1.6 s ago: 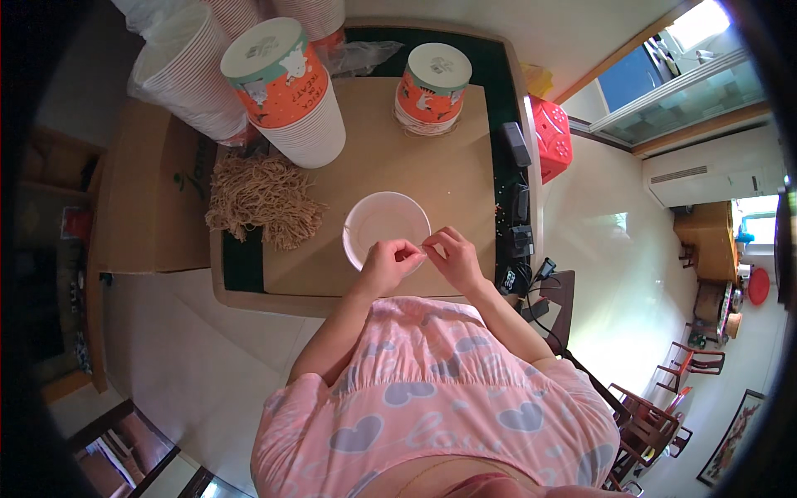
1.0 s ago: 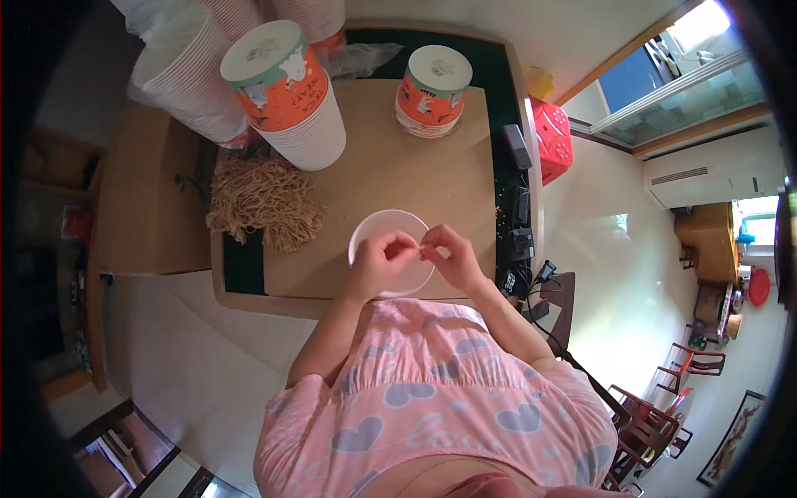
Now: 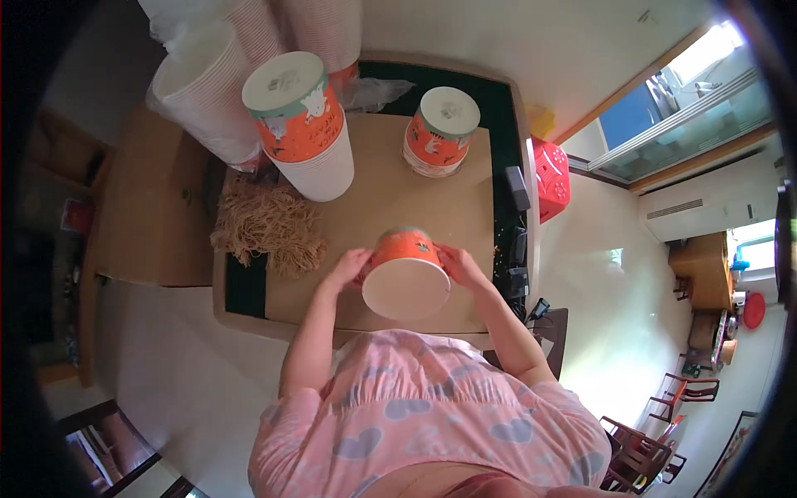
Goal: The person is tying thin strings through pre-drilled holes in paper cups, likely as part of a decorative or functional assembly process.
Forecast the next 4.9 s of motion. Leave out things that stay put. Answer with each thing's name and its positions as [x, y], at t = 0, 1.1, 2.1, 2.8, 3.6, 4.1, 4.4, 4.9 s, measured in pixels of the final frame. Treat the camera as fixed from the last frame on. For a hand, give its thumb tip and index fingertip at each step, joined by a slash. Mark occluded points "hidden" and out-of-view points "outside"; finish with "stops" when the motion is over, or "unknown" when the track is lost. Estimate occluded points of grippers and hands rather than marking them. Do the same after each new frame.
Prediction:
orange and green paper cup: [406, 274] [427, 120] stops
orange and green paper cup: [295, 106] [295, 106] [239, 64] [414, 294] [389, 280] [361, 274] stops
orange and green paper cup: hidden hidden hidden [416, 288] [463, 209] [438, 244] stops
left hand: [369, 250]/[376, 261] [384, 112]/[376, 96] [227, 129]/[196, 93] [378, 285]/[375, 279] [360, 276]/[353, 262] [272, 247]/[271, 246] [258, 230]/[255, 230] [262, 234]/[257, 233]
right hand: [435, 255]/[430, 249] [445, 176]/[452, 146] [311, 121]/[303, 55] [443, 260]/[447, 256] [498, 227]/[501, 229] [556, 311]/[564, 294] [607, 487]/outside [489, 417]/[470, 423]

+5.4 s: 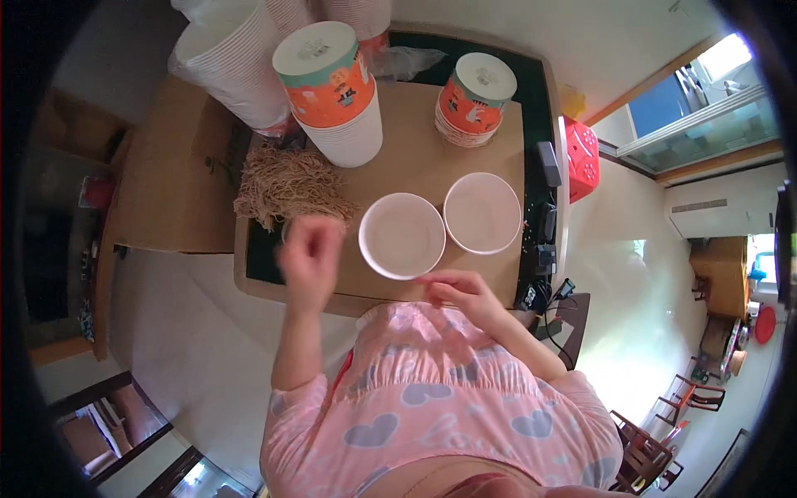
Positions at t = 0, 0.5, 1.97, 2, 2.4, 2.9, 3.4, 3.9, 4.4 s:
orange and green paper cup: [402, 235] [402, 235] [396, 251] [397, 251] [398, 251] [392, 241] [393, 244] [396, 239] [389, 242]
thin tan string: [285, 228] [433, 297] [423, 259] [426, 257] [425, 260] [424, 271] [431, 277] [417, 289] [429, 286]
left hand: [334, 228]/[331, 227] [430, 301]/[428, 299] [403, 258]/[404, 247] [404, 257]/[405, 248] [412, 263]/[415, 251] [419, 269]/[424, 254] [424, 265]/[426, 260] [423, 253]/[422, 258] [416, 246]/[414, 248]
right hand: [434, 283]/[420, 283] [438, 285]/[428, 292] [432, 260]/[427, 257] [430, 261]/[426, 259] [430, 263]/[427, 263] [430, 265]/[424, 263] [434, 268]/[430, 267] [439, 285]/[435, 273] [423, 248]/[424, 242]

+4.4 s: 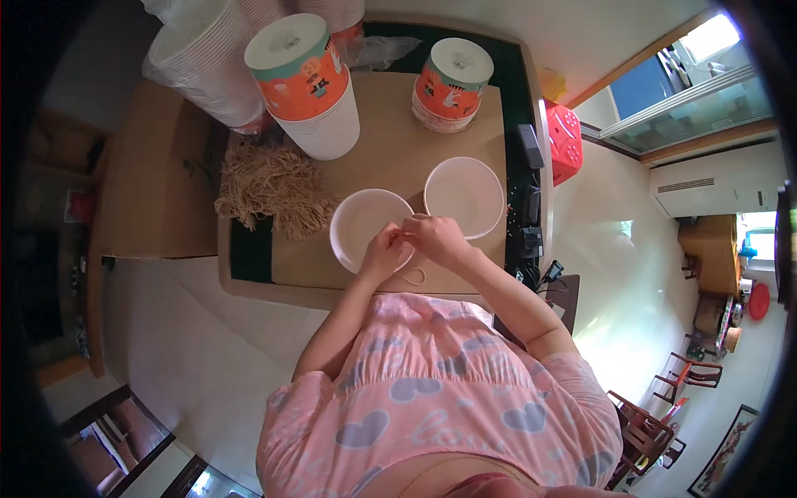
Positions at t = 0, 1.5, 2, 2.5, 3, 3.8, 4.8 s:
orange and green paper cup: [372, 230] [390, 226] [391, 226] [392, 232] [383, 237] stops
thin tan string: [415, 274] [419, 245] [415, 250] [422, 250] [418, 248] stops
left hand: [400, 234]/[399, 236] [414, 256]/[413, 254] [418, 265]/[419, 258] [419, 250]/[418, 249] [415, 244]/[419, 249] [412, 248]/[415, 248] [409, 244]/[413, 244]
right hand: [407, 235]/[408, 229] [424, 241]/[422, 237] [413, 247]/[416, 246] [425, 250]/[427, 245] [425, 254]/[422, 246] [424, 252]/[422, 246] [420, 249]/[424, 247]

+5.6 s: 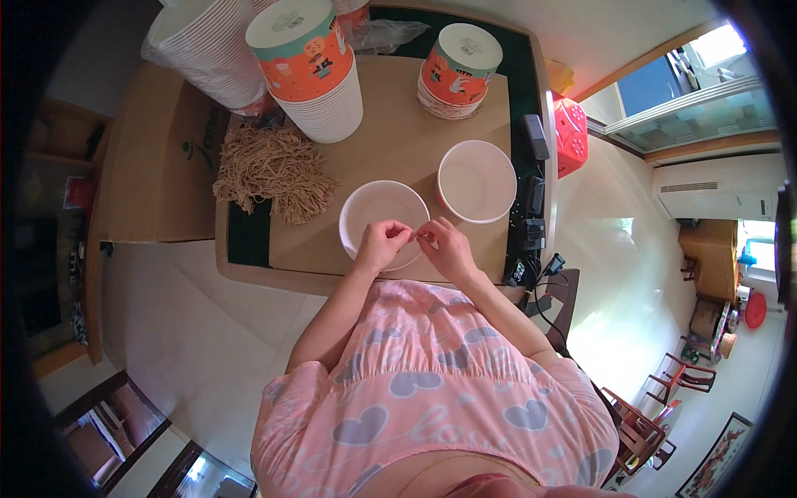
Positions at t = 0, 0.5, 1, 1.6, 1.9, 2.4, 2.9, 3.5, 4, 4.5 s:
thin tan string: [415, 234] [418, 232] [414, 234] [412, 236] [412, 234] [416, 234] [414, 235] [415, 237] [422, 247] [428, 244]
left hand: [408, 231]/[410, 233] [410, 230]/[412, 231] [407, 233]/[408, 234] [407, 235]/[408, 236] [407, 232]/[409, 232] [407, 235]/[406, 234] [412, 235]/[410, 234] [408, 240]/[404, 240] [427, 268]/[422, 268] [416, 253]/[426, 242]

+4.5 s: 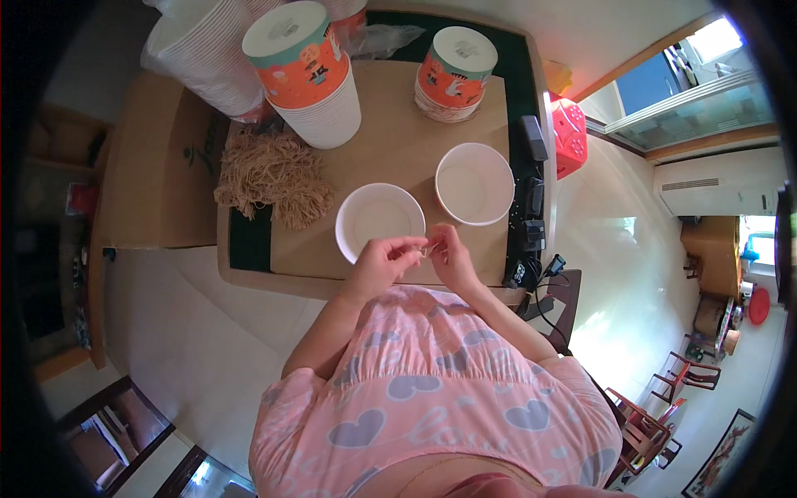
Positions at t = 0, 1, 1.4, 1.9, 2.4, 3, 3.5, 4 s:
orange and green paper cup: [380, 227] [381, 230] [399, 253] [404, 263] [400, 267] [400, 260] [390, 195] [390, 195]
thin tan string: [427, 248] [420, 221] [364, 209] [375, 205] [380, 210] [374, 203] [346, 206] [401, 260]
left hand: [415, 256]/[424, 245] [348, 230]/[336, 239] [334, 205]/[338, 211] [356, 181]/[361, 196] [371, 182]/[380, 192] [359, 173]/[367, 181] [339, 211]/[349, 213] [385, 261]/[390, 267]
right hand: [435, 247]/[434, 234] [420, 224]/[426, 197] [411, 214]/[401, 204] [396, 227]/[398, 219] [390, 230]/[390, 225] [389, 222]/[391, 218] [375, 222]/[370, 214] [445, 241]/[436, 240]

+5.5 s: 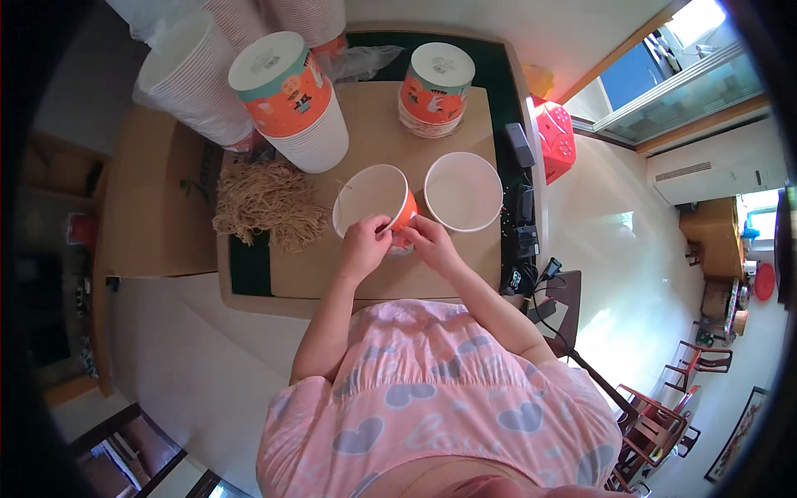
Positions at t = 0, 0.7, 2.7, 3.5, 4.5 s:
orange and green paper cup: [376, 209] [372, 223] [384, 225] [381, 247] [380, 247]
thin tan string: [394, 232] [408, 243] [410, 241] [411, 252] [412, 248]
left hand: [388, 232]/[391, 224] [403, 239]/[410, 235] [362, 240]/[356, 240] [322, 214]/[332, 212] [418, 258]/[412, 256]
right hand: [404, 229]/[404, 235] [412, 241]/[406, 242] [413, 243]/[417, 241] [415, 256]/[418, 253] [415, 248]/[419, 247]

